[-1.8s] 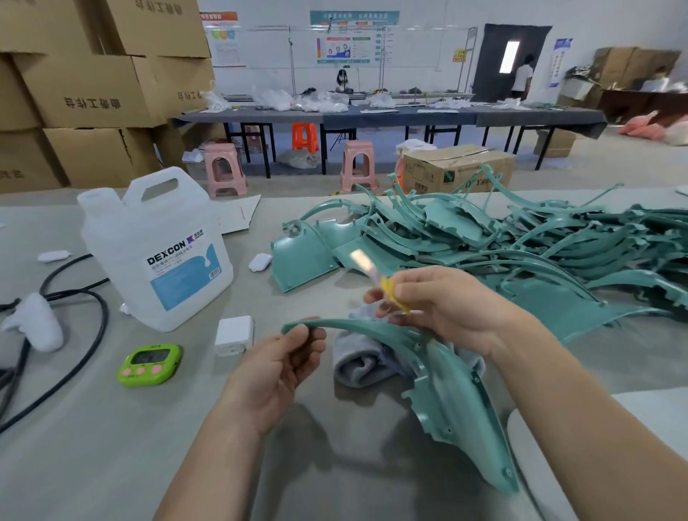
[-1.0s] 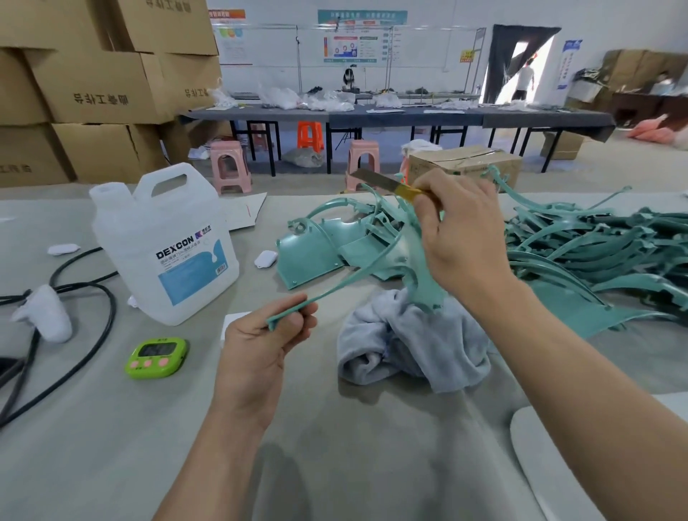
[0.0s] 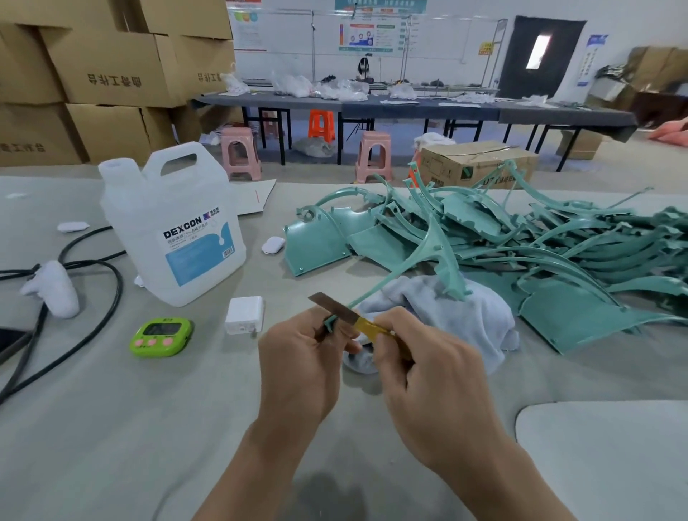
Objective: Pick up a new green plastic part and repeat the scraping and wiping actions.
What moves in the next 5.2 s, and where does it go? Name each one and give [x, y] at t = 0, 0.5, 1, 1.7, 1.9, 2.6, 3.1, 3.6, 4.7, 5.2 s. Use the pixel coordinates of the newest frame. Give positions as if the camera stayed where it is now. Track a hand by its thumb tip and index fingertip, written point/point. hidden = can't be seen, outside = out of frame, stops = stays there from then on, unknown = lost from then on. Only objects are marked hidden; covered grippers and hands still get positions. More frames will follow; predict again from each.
green plastic part: [436, 249] [440, 243] [437, 249] [443, 255] [444, 258] [442, 252] [405, 258] [392, 279] [322, 318] [331, 305]
yellow-handled knife: [360, 322] [439, 255] [468, 210] [478, 206] [471, 214] [400, 292] [503, 269] [562, 375] stops
grey-blue cloth: [446, 317] [446, 317] [446, 317] [446, 317] [446, 317] [446, 317] [446, 317] [446, 317] [371, 318] [387, 319]
left hand: [350, 310]/[354, 312] [353, 314]/[359, 312] [325, 312]/[333, 312] [314, 321]/[327, 318] [314, 321]/[326, 317] [316, 317]/[325, 316] [312, 320]/[316, 322] [323, 314]/[319, 346] [323, 356]/[341, 317] [319, 346]/[340, 308]
right hand: [385, 332]/[376, 340] [464, 264]/[457, 273] [483, 211]/[467, 216] [492, 206]/[479, 218] [490, 222]/[477, 221] [423, 296]/[407, 291] [515, 278]/[505, 291] [588, 357]/[595, 383] [379, 292]/[349, 239] [382, 275]/[381, 262]

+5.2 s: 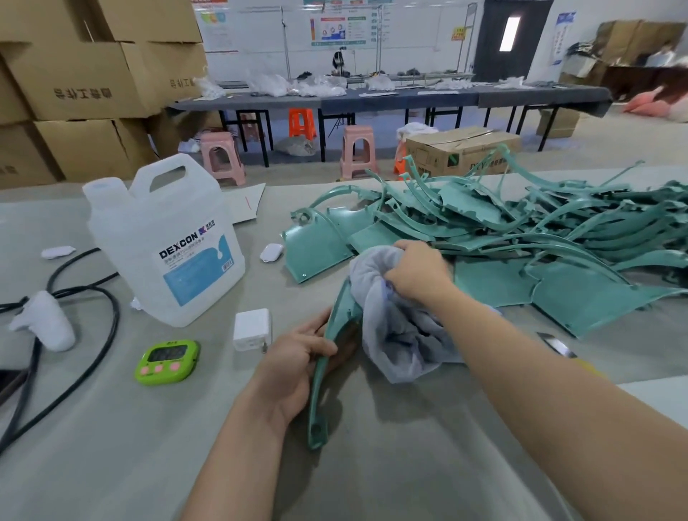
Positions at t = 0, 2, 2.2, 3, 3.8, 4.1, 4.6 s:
green plastic part: [342, 312] hidden [369, 297] [344, 350] [333, 317] [374, 325] [441, 288]
grey-blue cloth: [400, 320] [402, 354] [398, 398] [387, 384] [444, 418] [460, 442] [460, 442]
right hand: [389, 275]/[386, 261] [402, 355]/[380, 299] [400, 396]/[386, 372] [380, 347]/[396, 277] [441, 328]/[469, 237] [382, 326]/[395, 302] [449, 284]/[467, 310]

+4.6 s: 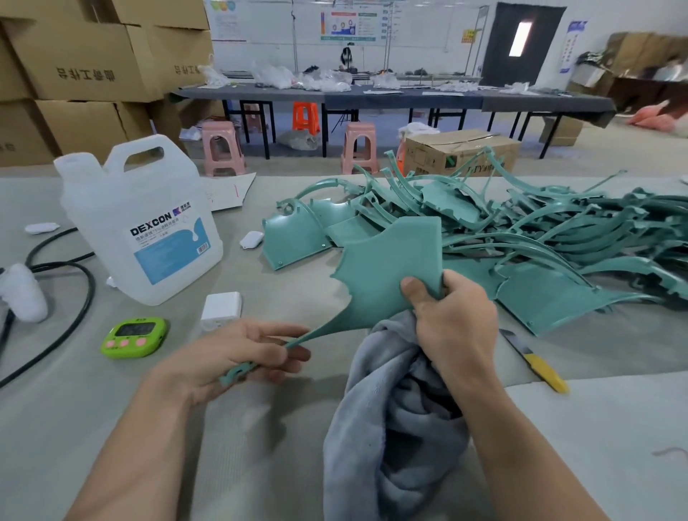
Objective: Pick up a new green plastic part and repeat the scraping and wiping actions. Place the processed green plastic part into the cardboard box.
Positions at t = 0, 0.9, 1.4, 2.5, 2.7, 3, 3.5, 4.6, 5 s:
green plastic part: [387, 274] [395, 290] [446, 330] hidden hidden hidden hidden hidden hidden
grey-blue cloth: [396, 419] [396, 419] [396, 419] [396, 419] [396, 419] [396, 419] [396, 419] [404, 344] [400, 340]
left hand: [290, 363]/[307, 333] [240, 294]/[231, 288] [290, 286]/[291, 291] outside unknown
right hand: [409, 275]/[425, 301] [421, 287]/[411, 297] [476, 311]/[466, 329] unknown

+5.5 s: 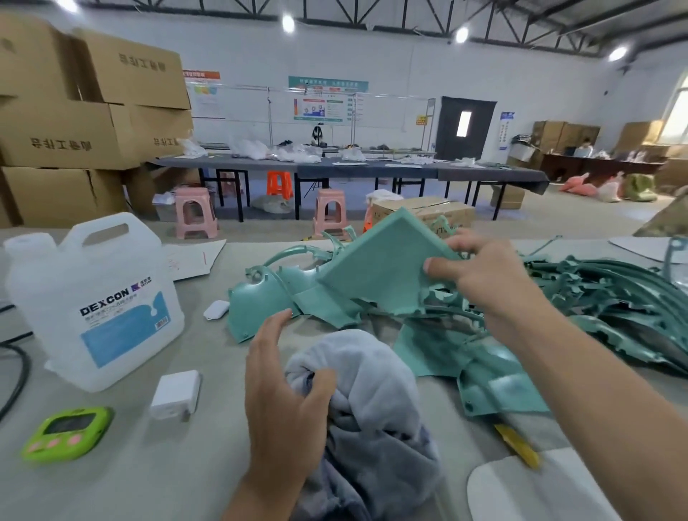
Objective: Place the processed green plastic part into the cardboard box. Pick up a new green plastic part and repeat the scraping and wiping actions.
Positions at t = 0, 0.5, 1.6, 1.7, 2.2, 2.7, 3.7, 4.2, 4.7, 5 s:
yellow-handled knife: [516, 444] [516, 444] [516, 444] [516, 444] [505, 433] [503, 436] [361, 436] [361, 435] [395, 420] [407, 388]
grey-blue cloth: [365, 419] [350, 350] stops
green plastic part: [387, 266] [282, 364] [291, 389] [298, 396] [318, 427] [309, 419] [262, 413] [269, 414] [275, 422] [277, 411]
left hand: [324, 371]/[294, 311] [253, 358]/[261, 347] [260, 373]/[266, 381] [268, 378]/[274, 385] [291, 394]/[294, 404] [281, 392]/[287, 397] [229, 390]/[233, 389] [240, 391]/[242, 389] [245, 396]/[247, 400] [240, 391]/[249, 396]
right hand: [420, 265]/[424, 259] [316, 380]/[310, 389] [325, 398]/[324, 383] [324, 419]/[320, 396] [514, 419]/[523, 436] [531, 455]/[532, 474] [386, 446]/[377, 433] [371, 442]/[368, 438] [402, 435]/[397, 445] [409, 415]/[396, 421]

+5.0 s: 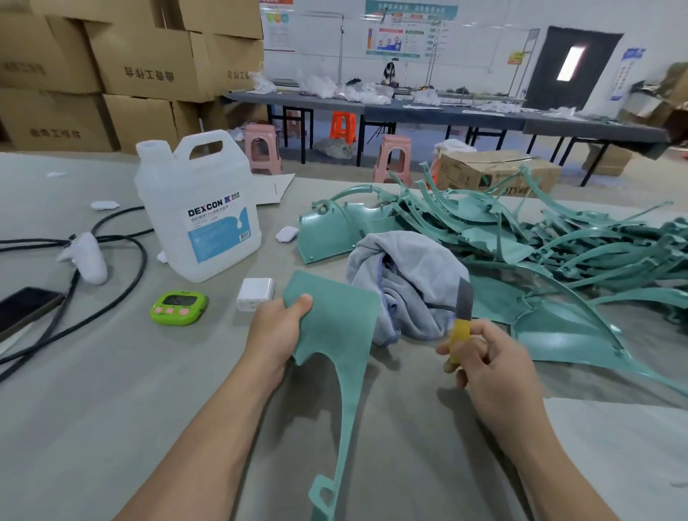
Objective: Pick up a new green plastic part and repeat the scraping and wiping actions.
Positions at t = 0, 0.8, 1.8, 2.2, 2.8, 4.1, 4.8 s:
yellow-handled knife: [461, 322] [389, 317] [390, 328] [396, 313] [400, 311] [501, 275] [491, 302]
green plastic part: [338, 322] [338, 310] [344, 314] [343, 315] [310, 282] [380, 285] [394, 296]
left hand: [308, 300]/[314, 306] [311, 288]/[320, 292] [323, 295]/[335, 302] [323, 296]/[336, 302] [284, 280]/[286, 275] [356, 314]/[366, 284] [372, 321]/[375, 288]
right hand: [460, 344]/[447, 345] [398, 325]/[390, 335] [395, 340]/[380, 340] [403, 329]/[397, 330] [396, 335]/[386, 337] [505, 286]/[497, 305] [497, 309]/[495, 339]

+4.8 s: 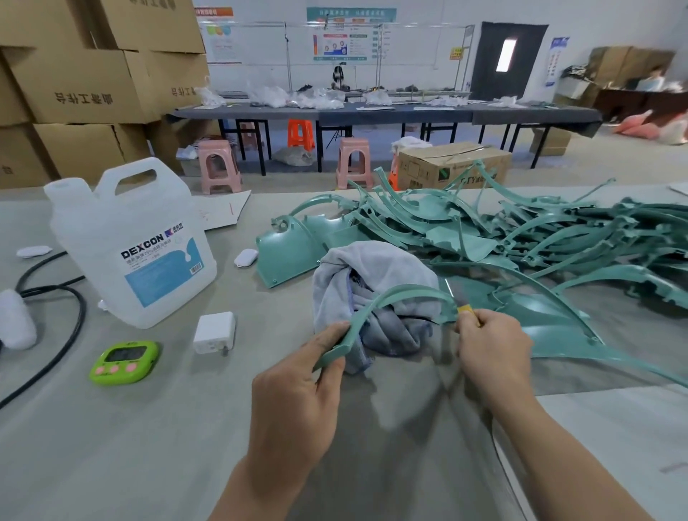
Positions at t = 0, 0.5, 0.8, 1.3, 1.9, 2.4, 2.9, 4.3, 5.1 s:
yellow-handled knife: [462, 306] [467, 298] [442, 294] [447, 298] [405, 326] [458, 301] [387, 345] [379, 364] [386, 366]
green plastic part: [360, 320] [315, 333] [343, 372] [338, 374] [328, 364] [330, 373] [323, 365] [296, 341] [290, 340]
left hand: [340, 351]/[339, 314] [293, 327]/[295, 320] [319, 358]/[325, 345] [315, 360]/[320, 351] [305, 353]/[308, 347] [307, 358]/[311, 346] [296, 343]/[306, 336] [272, 337]/[277, 332] [265, 335]/[265, 327]
right hand: [470, 311]/[471, 341] [466, 311]/[452, 334] [445, 301]/[455, 333] [452, 306]/[462, 333] [413, 333]/[414, 345] [462, 307]/[475, 337] [390, 352]/[399, 369] [376, 372]/[363, 376] [381, 371]/[369, 371]

